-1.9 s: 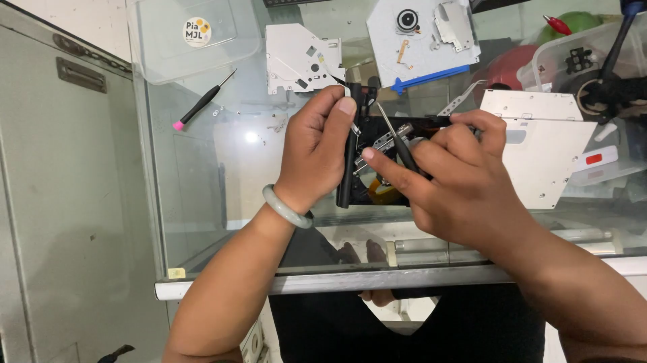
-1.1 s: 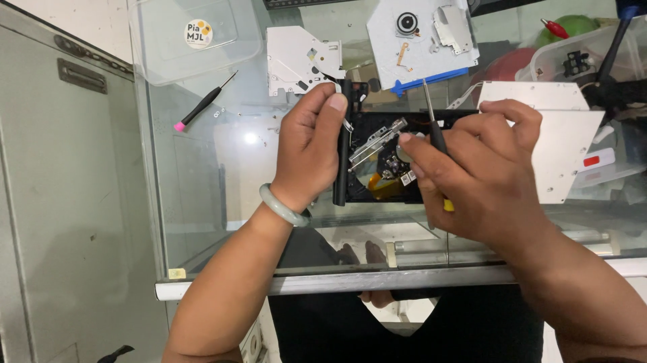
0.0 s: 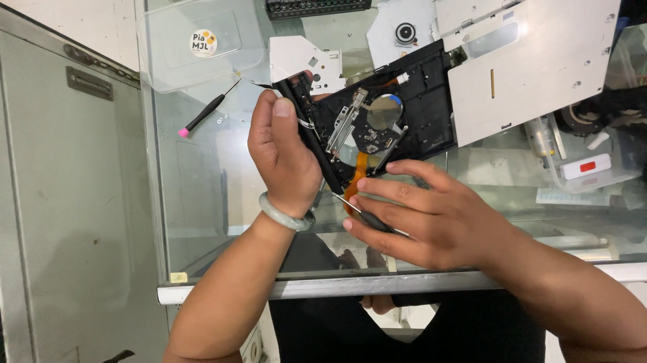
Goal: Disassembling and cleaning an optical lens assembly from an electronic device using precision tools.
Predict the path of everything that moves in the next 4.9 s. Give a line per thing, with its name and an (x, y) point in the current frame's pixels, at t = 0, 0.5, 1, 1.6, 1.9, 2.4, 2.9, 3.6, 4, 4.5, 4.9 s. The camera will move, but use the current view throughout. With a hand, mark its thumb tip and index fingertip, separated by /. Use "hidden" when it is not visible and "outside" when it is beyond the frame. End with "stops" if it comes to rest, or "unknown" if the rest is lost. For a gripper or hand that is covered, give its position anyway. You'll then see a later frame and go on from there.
slim optical disc drive: (440, 96) (450, 106) (487, 102) (520, 66) (468, 57) (425, 78) (406, 186) (394, 177) (395, 171) (401, 166) (395, 167)
yellow-capped screwdriver: (372, 219) (376, 224) (523, 153) (552, 128) (535, 97) (507, 90) (454, 149) (519, 98) (500, 111) (487, 145) (474, 144)
silver tweezers with dark tips: (282, 101) (282, 103) (275, 211) (326, 206) (349, 204) hidden hidden hidden hidden hidden hidden
left hand: (280, 102)/(302, 121) (283, 107)/(310, 114) (326, 197)/(332, 164) (453, 229)/(470, 227) (352, 87)/(358, 45) (392, 166)/(389, 176) (410, 331)/(438, 304) (384, 238)/(410, 157) (401, 221)/(409, 137) (423, 212)/(416, 139) (415, 196)/(411, 145)
right hand: (366, 222)/(349, 223) (367, 224)/(348, 228) (503, 178)/(509, 141) (495, 133)/(543, 78) (474, 127)/(511, 44) (453, 120)/(459, 75) (447, 176)/(427, 158) (541, 70)/(498, 89) (502, 134)/(486, 106) (473, 147)/(467, 145) (459, 142)/(459, 141)

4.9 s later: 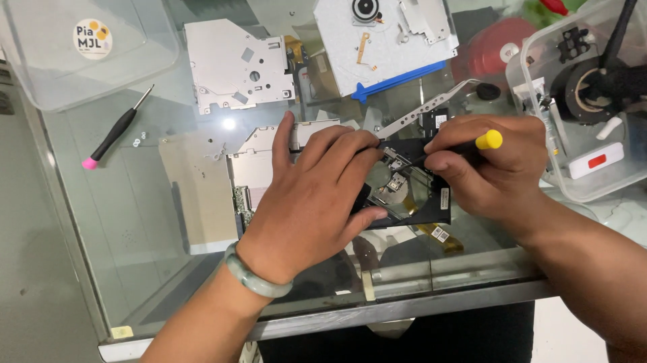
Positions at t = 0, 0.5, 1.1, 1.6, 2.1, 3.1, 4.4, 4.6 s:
yellow-capped screwdriver: (450, 152) (449, 163) (433, 183) (428, 196) (434, 198) (427, 199) (423, 220) (427, 189)
left hand: (385, 214)/(375, 155) (382, 226)/(373, 155) (384, 227)/(359, 179) (383, 225)/(359, 186) (380, 224)/(361, 188) (380, 224)/(358, 189) (354, 192)/(361, 185) (360, 201)/(358, 185)
right hand: (431, 152)/(432, 147) (425, 170)/(427, 155) (405, 196)/(417, 178) (400, 211)/(409, 187) (408, 211)/(410, 186) (399, 211)/(402, 191) (392, 228)/(396, 206) (397, 195)/(412, 184)

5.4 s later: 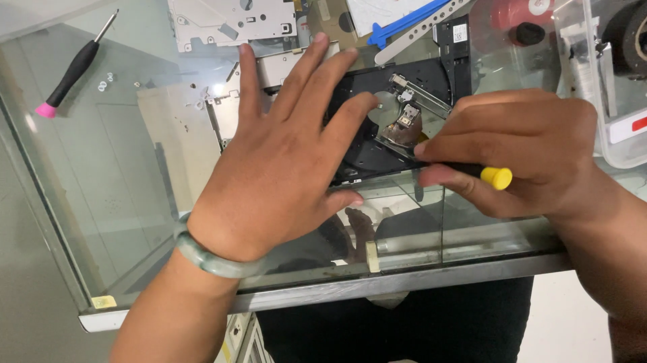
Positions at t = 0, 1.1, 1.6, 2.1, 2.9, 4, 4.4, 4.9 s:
slim optical disc drive: (354, 121) (351, 123) (353, 123) (353, 142) (358, 155) (355, 154) (340, 161) (382, 133)
yellow-capped screwdriver: (457, 167) (466, 121) (466, 115) (457, 129) (458, 135) (458, 127) outside (515, 80)
left hand: (353, 200)/(364, 103) (349, 197)/(367, 124) (368, 192)/(369, 123) (357, 216)/(354, 144) (379, 228)/(375, 163) (383, 213)/(369, 170) (354, 232)/(345, 162) (329, 170)/(362, 143)
right hand: (418, 179)/(426, 154) (437, 126)/(434, 125) (434, 117)/(430, 125) (428, 133)/(423, 137) (427, 137)/(429, 155) (428, 121)/(438, 163) outside (472, 107)/(477, 63)

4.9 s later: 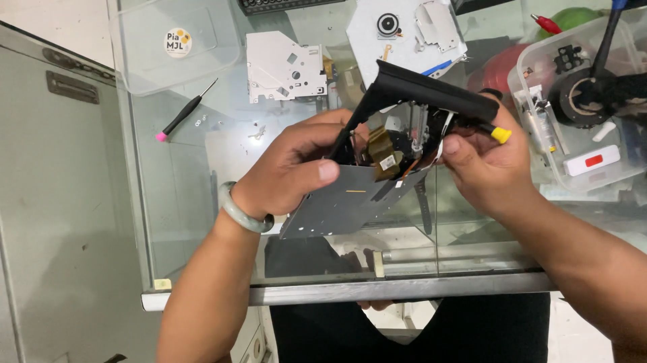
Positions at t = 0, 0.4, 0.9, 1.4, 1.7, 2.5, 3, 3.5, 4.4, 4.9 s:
slim optical disc drive: (379, 156) (399, 123) (267, 68) (437, 143) (470, 109) (429, 88) (428, 106) (426, 115) (405, 122) (405, 131)
yellow-capped screwdriver: (478, 125) (522, 104) (457, 110) (532, 106) (565, 88) (486, 119) (484, 134) (490, 140) (475, 145) (475, 150)
left hand: (338, 164)/(363, 159) (338, 127)/(331, 152) (261, 106)/(240, 76) (436, 200)/(450, 210) (378, 158)/(370, 104) (389, 161)/(374, 132) (401, 184)/(377, 157) (400, 189)/(364, 176) (396, 172)/(381, 196) (397, 181)/(383, 210)
right hand: (448, 143)/(453, 114) (497, 109)/(494, 88) (462, 118)/(436, 117) (507, 113)/(475, 75) (542, 78)/(549, 63) (425, 158)/(449, 113) (416, 179)/(445, 131) (419, 182)/(443, 137) (408, 185)/(427, 162) (411, 199)/(416, 174)

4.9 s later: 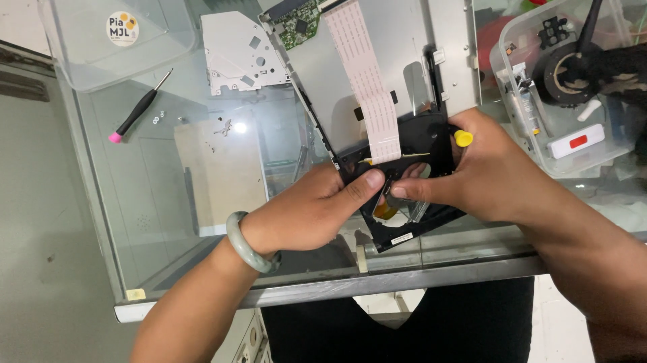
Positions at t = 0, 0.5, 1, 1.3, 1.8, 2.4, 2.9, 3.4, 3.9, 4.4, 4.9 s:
slim optical disc drive: (384, 119) (395, 114) (406, 116) (407, 116) (231, 57) (250, 41) (262, 34) (213, 17) (205, 14) (356, 67) (375, 80)
yellow-capped screwdriver: (459, 136) (466, 132) (474, 134) (475, 134) (406, 153) (422, 153) (436, 143) stops
blue plastic pry tool: (387, 63) (387, 63) (387, 63) (387, 63) (387, 63) (387, 63) (387, 63) (387, 63) (387, 63) (460, 86) (587, 126)
left hand: (378, 175)/(366, 205) (377, 171)/(388, 191) (384, 177)/(379, 199) (382, 176)/(382, 195) (170, 87)/(235, 87) (195, 79)/(256, 86) (220, 86)/(253, 69) (183, 89)/(233, 98) (171, 88)/(220, 79) (300, 130)/(332, 122) (318, 134)/(332, 151)
right hand: (393, 192)/(399, 164) (397, 184)/(407, 143) (405, 190)/(429, 133) (407, 186)/(433, 135) (390, 167)/(399, 146) (409, 136)/(416, 129) (543, 104)/(570, 89) (504, 45)/(512, 24) (520, 38)/(528, 33) (395, 100)/(385, 82) (594, 124)/(626, 108)

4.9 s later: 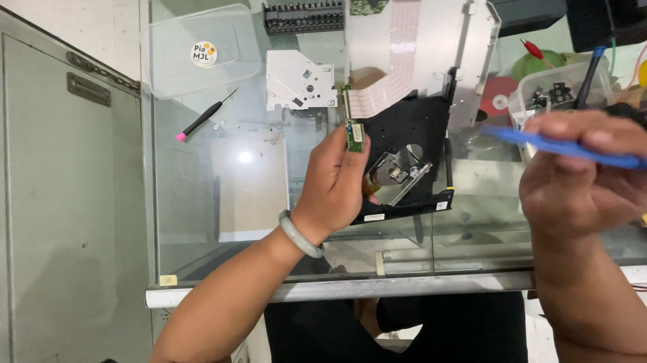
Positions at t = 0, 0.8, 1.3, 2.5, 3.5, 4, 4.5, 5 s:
slim optical disc drive: (409, 106) (427, 119) (418, 114) (446, 129) (395, 97) (381, 105) (377, 107) (371, 111)
blue plastic pry tool: (566, 148) (419, 196) (409, 194) (427, 206) (442, 204) (418, 207) (414, 210) (414, 204)
left hand: (363, 143)/(368, 160) (373, 155)/(381, 170) (371, 154)/(377, 169) (387, 171)/(386, 183) (385, 168)/(392, 153) (405, 186)/(388, 209) (389, 189)/(372, 220) (396, 185)/(371, 221)
right hand: (571, 148)/(592, 138) (442, 218)/(429, 213) (419, 215)/(420, 220) (441, 182)/(415, 199) (429, 209)/(442, 200) (408, 217)/(412, 213) (403, 211)/(407, 205) (405, 213)/(409, 191)

